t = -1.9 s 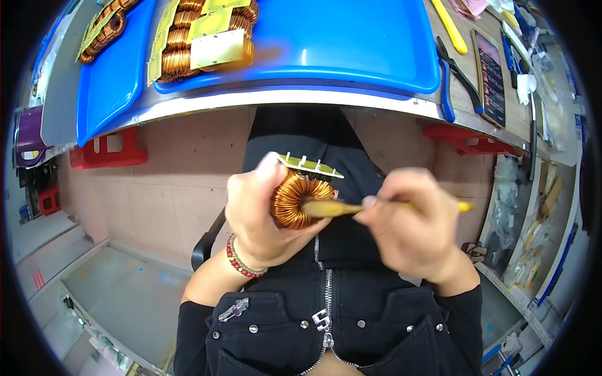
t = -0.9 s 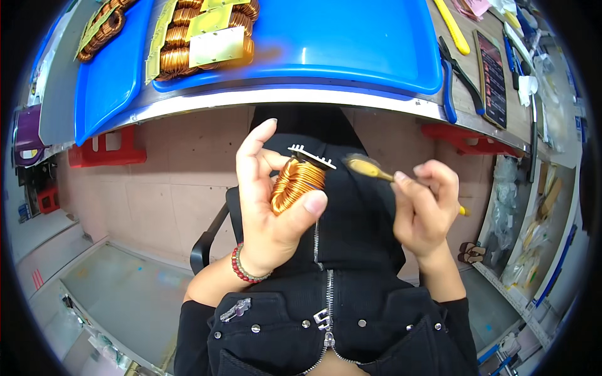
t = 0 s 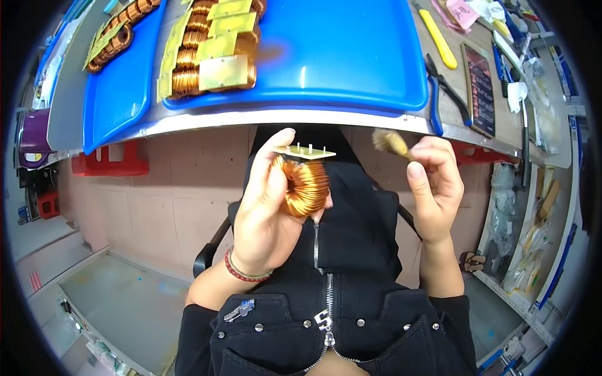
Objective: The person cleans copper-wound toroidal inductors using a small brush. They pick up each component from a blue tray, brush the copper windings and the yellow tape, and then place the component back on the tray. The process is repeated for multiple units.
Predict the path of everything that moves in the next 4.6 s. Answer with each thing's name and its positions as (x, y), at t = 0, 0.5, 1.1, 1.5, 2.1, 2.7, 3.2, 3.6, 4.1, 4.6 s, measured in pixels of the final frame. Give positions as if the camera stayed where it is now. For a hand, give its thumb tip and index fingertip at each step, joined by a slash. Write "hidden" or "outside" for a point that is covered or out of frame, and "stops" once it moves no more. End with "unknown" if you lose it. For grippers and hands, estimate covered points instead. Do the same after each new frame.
small yellow-handled brush: (406, 153) (363, 6) (298, 7) outside hidden outside outside (497, 8) (514, 113) (457, 93)
copper toroidal inductor with yellow board: (304, 182) (273, 77) outside outside outside outside outside stops
copper toroidal inductor with yellow board: (103, 53) (103, 53) (103, 53) (103, 53) (103, 53) (103, 53) (103, 51) (105, 51) (114, 89) (136, 119)
copper toroidal inductor with yellow board: (111, 45) (111, 45) (111, 45) (111, 45) (111, 45) (111, 45) (113, 45) (109, 50) (124, 88) (108, 94)
copper toroidal inductor with yellow board: (120, 36) (120, 36) (120, 36) (120, 36) (120, 36) (123, 38) (125, 40) (114, 50) (135, 86) (123, 90)
left hand: (274, 173)/(290, 129) (278, 165)/(222, 21) outside outside outside (145, 28)/(127, 15) (133, 42)/(124, 24) (119, 47)/(112, 36) (140, 86)/(133, 71) (126, 119)/(102, 68)
right hand: (407, 166)/(413, 153) (320, 33)/(288, 3) (262, 49)/outside unknown

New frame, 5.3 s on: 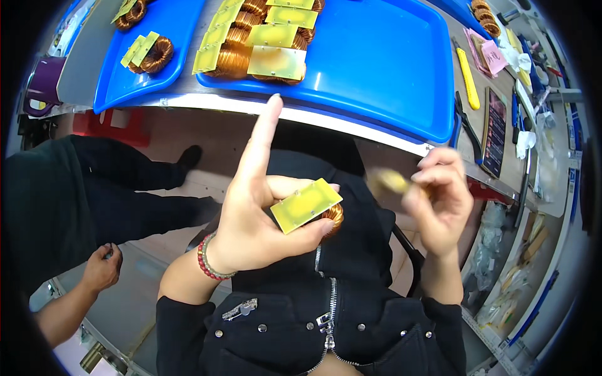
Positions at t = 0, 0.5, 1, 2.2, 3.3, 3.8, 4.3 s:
small yellow-handled brush: (412, 187) (379, 240) (373, 231) (364, 226) (392, 220) (392, 198) (330, 187)
copper toroidal inductor with yellow board: (312, 211) (335, 224) (326, 200) (318, 193) (307, 201) (310, 216) (307, 215)
left hand: (328, 221)/(266, 104) (342, 232)/(314, 130) (324, 227)/(317, 143) (299, 200)/(307, 140) (267, 180)/(315, 160) (275, 184)/(334, 184) (274, 184)/(325, 186)
right hand: (392, 198)/(412, 173) (327, 248)/(354, 190) (332, 223)/(382, 173) (342, 221)/(379, 169) (386, 229)/(397, 220) (364, 208)/(343, 157) (329, 184)/(304, 172)

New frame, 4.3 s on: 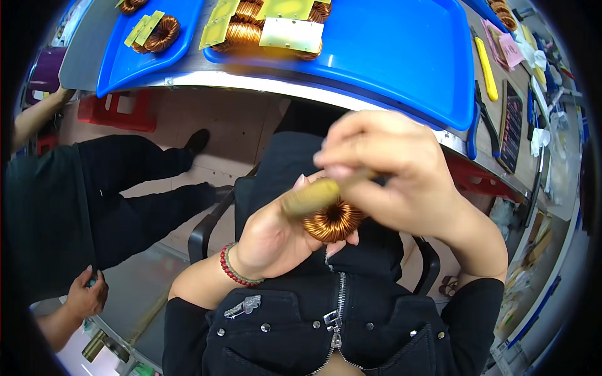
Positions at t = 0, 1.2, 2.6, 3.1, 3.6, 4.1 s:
small yellow-handled brush: (357, 179) (390, 231) (411, 200) (441, 183) (420, 184) (445, 114)
copper toroidal inductor with yellow board: (332, 212) (320, 191) (321, 196) (319, 178) (327, 174) (371, 156)
left hand: (289, 174)/(350, 178) (330, 206)/(231, 128) (378, 229)/(273, 102) (325, 184)/(318, 118) (313, 139)/(351, 117) (407, 137)/(364, 61)
right hand: (355, 175)/(328, 161) (383, 241)/(396, 246) (400, 203)/(418, 201) (439, 186)/(447, 187) (419, 187)/(434, 186) (401, 164)/(391, 104)

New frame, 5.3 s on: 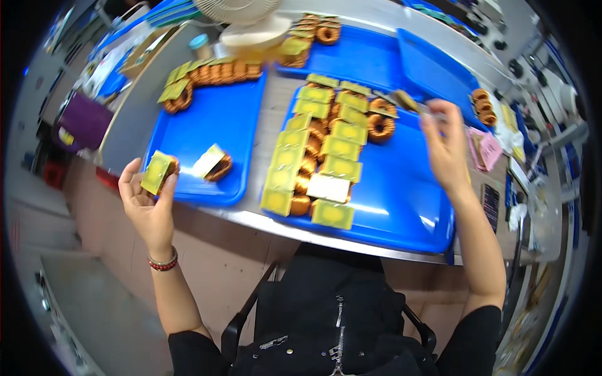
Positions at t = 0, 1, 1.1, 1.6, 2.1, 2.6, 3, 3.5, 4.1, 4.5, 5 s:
small yellow-handled brush: (420, 108) (390, 317) (394, 315) (397, 320) (395, 315) (381, 321) (421, 304) (423, 284) (416, 307) (408, 316) (410, 310)
copper toroidal inductor with yellow board: (160, 171) (358, 308) (360, 305) (364, 300) (356, 295) (351, 288) (351, 296) (351, 297) (374, 296) stops
left hand: (172, 178)/(140, 159) (362, 313)/(339, 270) (361, 316)/(345, 278) (355, 316)/(361, 265) (340, 302)/(358, 262) (334, 296)/(353, 254) (370, 312)/(332, 265) (356, 302)/(329, 273) (362, 322)/(362, 274) (361, 303)/(361, 272) (316, 278)/(316, 245)
right hand: (421, 120)/(428, 108) (349, 333)/(376, 280) (352, 327)/(380, 285) (370, 336)/(414, 292) (399, 304)/(407, 308) (371, 327)/(382, 325) (413, 302)/(425, 303) (420, 286)/(432, 287) (378, 319)/(386, 273) (367, 325)/(386, 280) (373, 322)/(385, 276)

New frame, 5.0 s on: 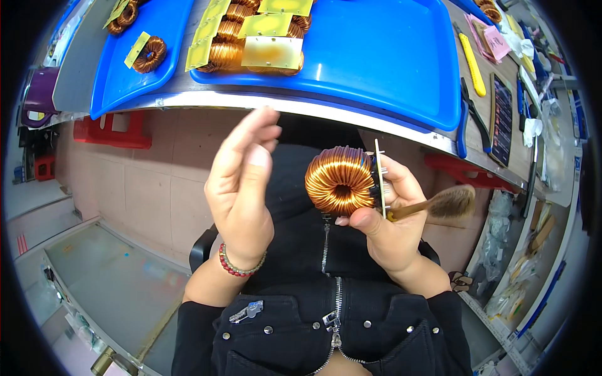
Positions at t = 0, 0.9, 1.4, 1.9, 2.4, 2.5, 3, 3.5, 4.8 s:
small yellow-handled brush: (410, 210) (408, 220) (405, 225) (406, 224) (410, 219) (409, 220) (410, 223) (409, 221) (410, 217)
left hand: (250, 149)/(255, 107) (307, 190)/(314, 149) (307, 197)/(315, 152) (309, 201)/(318, 153) (312, 197)/(318, 152) (311, 200)/(317, 154) (314, 199)/(320, 154) (322, 206)/(318, 155) (320, 200)/(317, 150)
right hand: (351, 227)/(367, 153) (344, 233)/(364, 158) (337, 234)/(368, 162) (337, 232)/(367, 162) (348, 226)/(371, 157) (345, 227)/(371, 157) (342, 229)/(372, 160) (342, 228)/(370, 162) (347, 221)/(370, 157)

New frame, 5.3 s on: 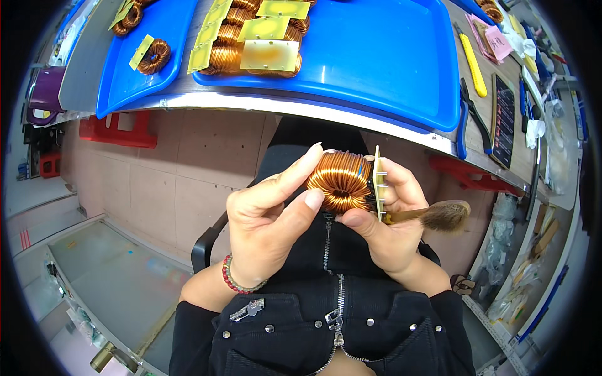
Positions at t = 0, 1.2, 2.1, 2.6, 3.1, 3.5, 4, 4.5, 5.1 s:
small yellow-handled brush: (406, 215) (367, 196) (438, 162) (362, 249) (382, 244) (384, 221) (382, 224) (382, 227) (381, 234)
copper toroidal inductor with yellow board: (344, 181) (311, 171) (307, 176) (306, 172) (321, 178) (316, 168) (321, 171) (324, 176) (329, 176)
left hand: (317, 198)/(315, 146) (244, 146)/(312, 115) (241, 151)/(303, 115) (236, 153)/(298, 105) (250, 179)/(324, 128) (240, 154)/(318, 120) (252, 147)/(322, 112) (261, 149)/(325, 115) (264, 151)/(327, 111)
right hand: (343, 224)/(367, 158) (363, 197)/(367, 191) (430, 166)/(448, 153) (347, 268)/(359, 265) (328, 284)/(340, 278) (326, 266)/(340, 261) (336, 265)/(351, 259) (339, 263)/(358, 267) (340, 270)/(361, 266)

